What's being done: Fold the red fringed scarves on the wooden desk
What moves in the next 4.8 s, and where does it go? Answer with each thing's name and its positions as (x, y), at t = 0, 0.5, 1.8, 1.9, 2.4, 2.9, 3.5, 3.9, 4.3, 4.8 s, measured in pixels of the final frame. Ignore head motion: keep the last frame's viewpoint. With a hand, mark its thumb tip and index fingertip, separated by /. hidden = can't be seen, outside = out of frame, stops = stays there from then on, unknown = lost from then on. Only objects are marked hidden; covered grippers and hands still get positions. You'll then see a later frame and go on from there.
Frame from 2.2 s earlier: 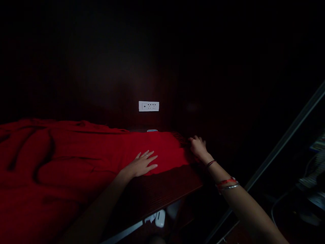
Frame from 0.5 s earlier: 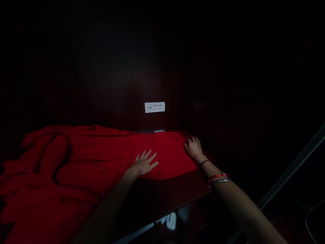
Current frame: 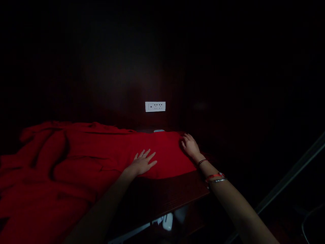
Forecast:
right hand: (182, 143)/(182, 139) (181, 143)/(182, 139) (184, 156)/(185, 148) (181, 159)/(180, 151) (184, 157)/(185, 150) (187, 148)/(187, 143) (181, 151)/(183, 145) (176, 160)/(174, 150) (177, 159)/(177, 149) (173, 163)/(171, 153)

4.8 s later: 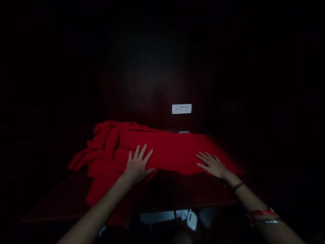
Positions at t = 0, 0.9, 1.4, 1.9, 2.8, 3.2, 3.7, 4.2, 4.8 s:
red fringed scarf: (155, 152) (144, 154) (144, 153) (146, 159) (156, 160) (157, 162) (155, 161) (153, 163) (155, 177)
left hand: (154, 168)/(152, 151) (125, 172)/(128, 156) (133, 167)/(133, 157) (122, 170)/(126, 170) (169, 138)/(168, 136) (166, 142)/(165, 138) (165, 134)/(164, 135) (156, 134)/(154, 135) (158, 170)/(153, 171)
right hand: (198, 164)/(196, 155) (188, 169)/(183, 160) (195, 150)/(194, 148) (195, 165)/(189, 162) (201, 135)/(199, 134) (200, 137)/(195, 133) (200, 138)/(196, 137) (211, 135)/(207, 135) (236, 162)/(231, 162)

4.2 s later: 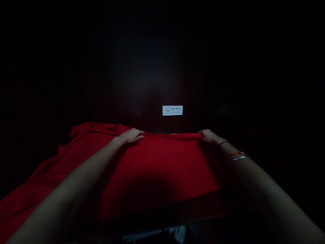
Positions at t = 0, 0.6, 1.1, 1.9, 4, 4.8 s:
red fringed scarf: (140, 169) (139, 188) (139, 192) (145, 171) (137, 148) (144, 162)
left hand: (144, 137)/(142, 138) (141, 179)/(137, 180) (150, 190)/(144, 192) (152, 160)/(152, 151) (132, 131)/(128, 135) (175, 178)/(176, 166)
right hand: (202, 138)/(198, 138) (227, 166)/(222, 167) (223, 165)/(222, 167) (197, 152)/(196, 151) (227, 125)/(225, 125) (198, 155)/(198, 150)

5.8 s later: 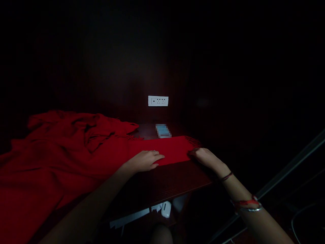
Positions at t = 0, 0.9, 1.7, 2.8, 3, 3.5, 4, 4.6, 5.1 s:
left hand: (156, 162)/(164, 158) (156, 159)/(161, 158) (155, 161)/(159, 161) (157, 168)/(162, 166) (154, 164)/(165, 162) (157, 161)/(165, 155) (161, 161)/(163, 162) (158, 164)/(160, 166) (160, 163)/(159, 166)
right hand: (192, 155)/(191, 157) (194, 158)/(195, 159) (196, 159)/(194, 160) (198, 164)/(195, 162) (193, 166)/(187, 157) (175, 167)/(171, 159) (178, 161)/(175, 162) (199, 162)/(194, 160) (204, 159)/(201, 159)

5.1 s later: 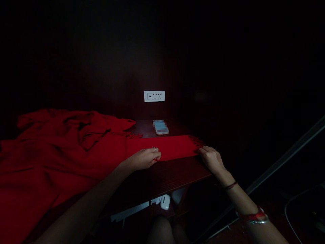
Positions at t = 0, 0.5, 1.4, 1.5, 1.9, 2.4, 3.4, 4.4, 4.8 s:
left hand: (157, 159)/(157, 162) (159, 164)/(161, 161) (159, 159)/(163, 151) (157, 153)/(160, 146) unknown
right hand: (202, 153)/(199, 153) (201, 157)/(192, 151) (200, 157)/(192, 157) (194, 149)/(188, 149) (168, 145)/(168, 138) (167, 144)/(167, 137) (177, 153)/(176, 144) (193, 155)/(189, 155) (194, 157)/(192, 159)

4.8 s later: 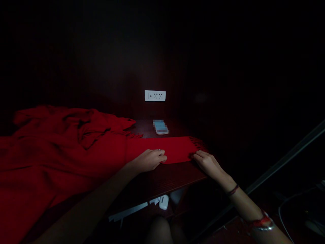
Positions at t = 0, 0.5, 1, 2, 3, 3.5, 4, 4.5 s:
left hand: (160, 160)/(162, 162) (159, 161)/(162, 163) (163, 159)/(163, 164) (163, 164)/(156, 147) (163, 163)/(167, 162) (162, 162)/(165, 165) (165, 161)/(168, 159) (162, 161)/(165, 152)
right hand: (194, 158)/(192, 160) (197, 157)/(195, 161) (199, 157)/(193, 159) (166, 152)/(167, 143) (192, 160)/(188, 159) (192, 160)/(191, 162) (197, 162)/(192, 161) (201, 160)/(195, 161)

